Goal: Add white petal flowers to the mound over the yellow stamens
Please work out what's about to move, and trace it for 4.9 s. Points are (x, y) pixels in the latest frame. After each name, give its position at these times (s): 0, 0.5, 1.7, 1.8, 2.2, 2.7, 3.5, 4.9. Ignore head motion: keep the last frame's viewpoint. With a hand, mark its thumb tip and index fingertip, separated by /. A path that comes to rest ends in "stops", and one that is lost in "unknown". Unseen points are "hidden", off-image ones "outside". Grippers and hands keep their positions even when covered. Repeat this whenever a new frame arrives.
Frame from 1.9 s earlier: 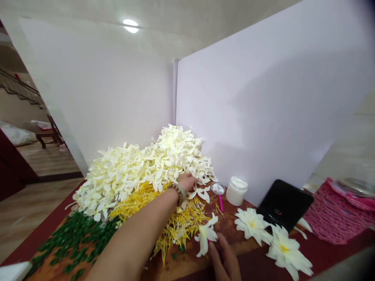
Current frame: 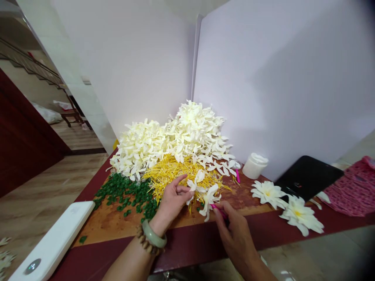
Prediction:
white layered fabric flower: (209, 201) (208, 197) (202, 198) (202, 197) (203, 195) (199, 193) (194, 186) (193, 186)
pink-handled needle tool: (216, 207) hidden (209, 202) (209, 202) (208, 201) (207, 198) (199, 196) (197, 196)
left hand: (197, 191)/(188, 175) (189, 184)/(193, 181) (197, 189)/(202, 189) (197, 189)/(202, 191) (199, 189)/(200, 192) (189, 183)/(184, 179) (194, 188)/(193, 189) (192, 188)/(194, 188)
right hand: (215, 210)/(212, 213) (215, 205)/(212, 210) (210, 203)/(206, 210) (210, 202)/(209, 211) (209, 200)/(211, 212) (206, 195)/(208, 209) (199, 193)/(200, 202) (199, 197)/(204, 187)

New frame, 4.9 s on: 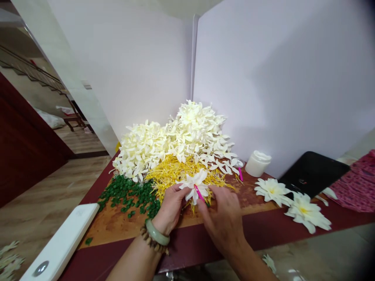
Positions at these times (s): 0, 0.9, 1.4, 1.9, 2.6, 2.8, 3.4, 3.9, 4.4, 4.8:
white layered fabric flower: (195, 186) (198, 189) (201, 189) (206, 190) (250, 196) (252, 196) (254, 199) (230, 201) (220, 198) (217, 195)
white fabric petal piece: hidden hidden hidden (230, 164) (230, 164) (232, 165) (204, 173) (199, 184) stops
pink-handled needle tool: (200, 195) (205, 193) (207, 193) (218, 198) (264, 208) (266, 210) hidden hidden hidden hidden
left hand: (194, 188)/(196, 188) (190, 182)/(197, 183) (189, 183)/(197, 186) (196, 184)/(205, 186) (230, 169)/(226, 170) (233, 162)/(226, 158) (209, 166)/(202, 166) (200, 184)/(198, 180) (196, 183)/(196, 180) (197, 184)/(196, 181)
right hand: (201, 196)/(206, 187) (207, 196)/(201, 195) (209, 196)/(204, 198) (214, 194)/(222, 173) (259, 198)/(261, 183) (263, 199)/(266, 185) (262, 199)/(257, 187) (236, 200)/(229, 189) (224, 197)/(221, 189) (222, 193)/(221, 184)

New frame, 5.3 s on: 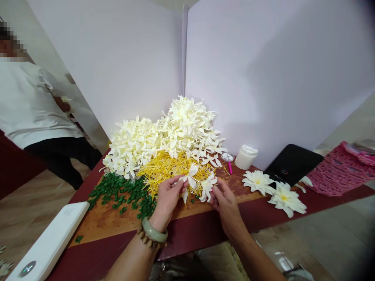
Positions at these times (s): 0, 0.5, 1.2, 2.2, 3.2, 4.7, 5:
white layered fabric flower: (208, 187) (207, 186) (205, 186) (199, 188) (204, 208) (193, 202) (193, 201)
left hand: (187, 178)/(187, 176) (187, 178)/(187, 176) (189, 180)/(189, 177) (192, 181)/(193, 187) (198, 200)/(205, 213) (191, 197)/(191, 192) (190, 197)/(191, 191)
right hand: (211, 185)/(213, 177) (211, 184)/(212, 178) (209, 184)/(210, 176) (203, 186)/(205, 176) (204, 202)/(197, 193) (231, 167)/(232, 166) (229, 169)/(232, 166)

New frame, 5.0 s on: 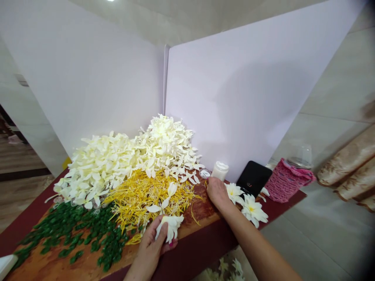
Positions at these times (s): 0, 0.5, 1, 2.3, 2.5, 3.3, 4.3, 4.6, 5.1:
white layered fabric flower: (171, 227) (169, 225) (173, 225) (176, 228) (177, 227) (177, 228) (186, 239) stops
pink-handled glue applicator: (208, 182) (209, 185) (194, 221) (191, 235) (191, 235) (194, 233) (206, 236) stops
left hand: (167, 222)/(169, 215) (169, 221)/(166, 214) (173, 224)/(175, 222) (175, 226)/(175, 222) (176, 226)/(175, 222) (175, 228)/(174, 223) (186, 246)/(187, 240) stops
right hand: (206, 186)/(208, 182) (214, 183)/(211, 184) (205, 225)/(193, 215) (208, 245)/(190, 232) (208, 245)/(191, 233) (210, 247)/(196, 231) (218, 235)/(204, 232) (217, 231)/(202, 230) (221, 233)/(206, 232)

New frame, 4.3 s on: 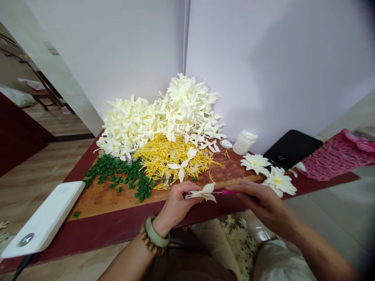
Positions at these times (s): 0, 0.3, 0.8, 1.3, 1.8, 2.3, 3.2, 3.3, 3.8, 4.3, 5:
white layered fabric flower: (204, 193) (205, 193) (205, 193) (205, 193) (204, 191) (204, 190) (202, 188) (202, 188) (201, 187) (201, 187) (198, 187)
pink-handled glue applicator: (227, 192) (227, 190) (228, 191) (228, 190) (230, 186) (228, 187) (223, 187) (223, 187) (223, 189) (226, 188) (262, 144)
left hand: (204, 198)/(205, 193) (205, 199)/(206, 194) (204, 198)/(205, 194) (205, 197)/(205, 193) (204, 196)/(204, 192) (204, 195)/(203, 191) (202, 193)/(201, 187) (202, 192)/(201, 187) (201, 191)/(200, 186) (201, 191)/(200, 186) (198, 188)/(198, 184)
right hand: (238, 195)/(224, 190) (238, 190)/(222, 188) (243, 193)/(226, 189) (241, 192)/(225, 191) (241, 186)/(229, 186) (239, 188)/(229, 186) (234, 193)/(224, 188) (234, 193)/(224, 188) (236, 197)/(224, 190) (237, 196)/(227, 188) (266, 152)/(260, 146)

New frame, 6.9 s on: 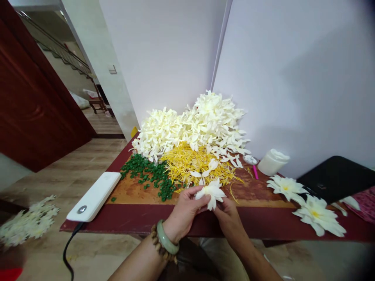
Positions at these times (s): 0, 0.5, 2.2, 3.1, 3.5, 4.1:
white layered fabric flower: (212, 193) (216, 192) (217, 196) (207, 198) stops
left hand: (212, 196)/(212, 188) (188, 197)/(190, 187) (157, 158)/(154, 161) (190, 181)/(190, 176) (193, 187)/(192, 180) (193, 187)/(191, 181)
right hand: (207, 201)/(204, 192) (214, 202)/(211, 197) (217, 204)/(213, 198) (212, 202)/(208, 208) (211, 201)/(208, 207) (212, 203)/(214, 213)

